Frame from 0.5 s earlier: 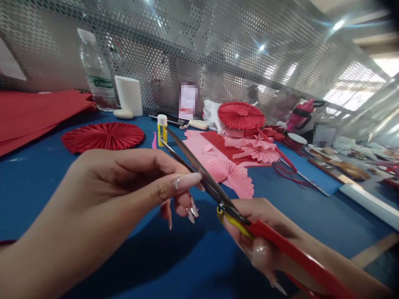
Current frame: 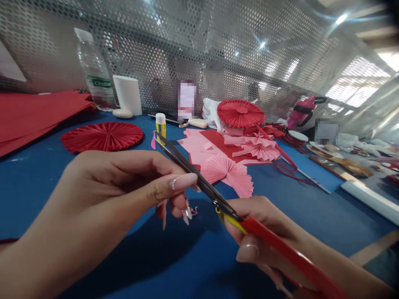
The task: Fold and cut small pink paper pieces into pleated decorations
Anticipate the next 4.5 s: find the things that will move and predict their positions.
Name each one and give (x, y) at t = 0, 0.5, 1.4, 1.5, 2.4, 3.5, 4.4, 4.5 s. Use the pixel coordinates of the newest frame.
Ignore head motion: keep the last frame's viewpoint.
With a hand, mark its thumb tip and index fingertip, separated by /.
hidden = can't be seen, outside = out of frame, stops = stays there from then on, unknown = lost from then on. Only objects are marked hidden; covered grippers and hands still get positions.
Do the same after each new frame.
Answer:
scissors with red and yellow handles: (229, 211) (241, 192) (257, 165) (257, 165) (247, 182) (357, 200) (291, 183) (291, 183)
small folded pink paper piece: hidden hidden (218, 212) (218, 211) (213, 228) (182, 222) (193, 194) (185, 183)

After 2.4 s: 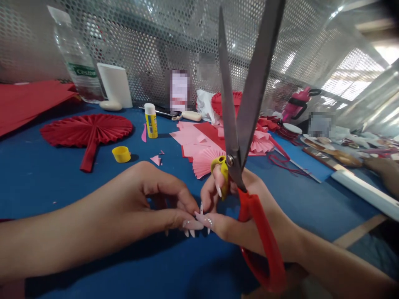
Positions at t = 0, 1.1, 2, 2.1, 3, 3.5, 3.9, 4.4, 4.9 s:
scissors with red and yellow handles: (236, 172) (340, 186) (282, 173) stops
small folded pink paper piece: (199, 217) (165, 212) (178, 184) (172, 173) (174, 188) (177, 187) (177, 185) (179, 183) (179, 190)
left hand: (202, 223)/(201, 229) (183, 214)/(168, 227) (184, 186)/(172, 193) (179, 174)/(170, 183) (183, 176)/(171, 196) (187, 184)/(173, 199) (187, 183)/(178, 197) (187, 183)/(180, 196) (182, 185)/(169, 205)
right hand: (204, 232)/(213, 203) (322, 179)/(319, 194) (185, 194)/(192, 196) (172, 184)/(180, 192) (174, 190)/(183, 199) (167, 201)/(182, 196) (175, 194)/(184, 196) (175, 188)/(188, 192) (171, 195)/(183, 197)

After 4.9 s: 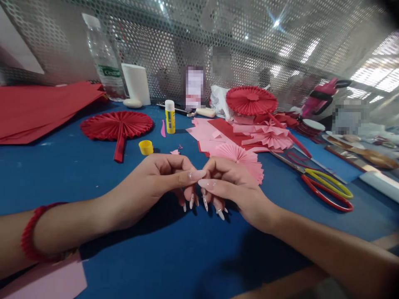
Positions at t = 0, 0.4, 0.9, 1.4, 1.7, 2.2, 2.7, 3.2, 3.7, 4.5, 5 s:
small folded pink paper piece: (203, 178) (201, 187) (198, 190) (210, 189) (207, 179) (203, 177) (203, 181) (202, 183) (196, 181) (171, 173) (168, 184)
left hand: (207, 174)/(194, 191) (212, 177)/(191, 196) (215, 177)/(197, 199) (206, 188)/(209, 201) (203, 182)/(207, 188) (204, 179)/(202, 188) (205, 182)/(204, 194) (204, 184)/(202, 194) (196, 187)/(192, 196) (177, 178)/(179, 174) (172, 178)/(177, 183)
right hand: (196, 182)/(207, 185) (198, 191)/(207, 194) (196, 198)/(200, 200) (215, 185)/(218, 191) (219, 178)/(212, 176) (210, 178)/(206, 180) (207, 182)/(206, 185) (209, 185)/(206, 188) (202, 182)/(199, 178) (153, 177)/(166, 182) (145, 222)/(166, 196)

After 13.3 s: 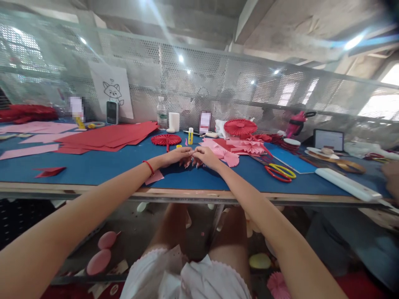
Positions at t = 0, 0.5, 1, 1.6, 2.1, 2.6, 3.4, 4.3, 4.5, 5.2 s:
left hand: (196, 153)/(196, 157) (196, 154)/(196, 156) (196, 155)/(196, 157) (196, 156)/(197, 157) (195, 156)/(197, 156) (195, 155)/(196, 156) (195, 155)/(196, 156) (194, 151)/(194, 152) (190, 146)/(190, 147) (192, 149)/(193, 149)
right hand: (188, 153)/(187, 153) (188, 153)/(187, 153) (188, 154)/(188, 154) (188, 156)/(188, 155) (188, 157)/(188, 156) (187, 157)/(187, 156) (187, 156)/(187, 155) (190, 159)/(192, 158) (193, 168)/(191, 165) (188, 166)/(191, 166)

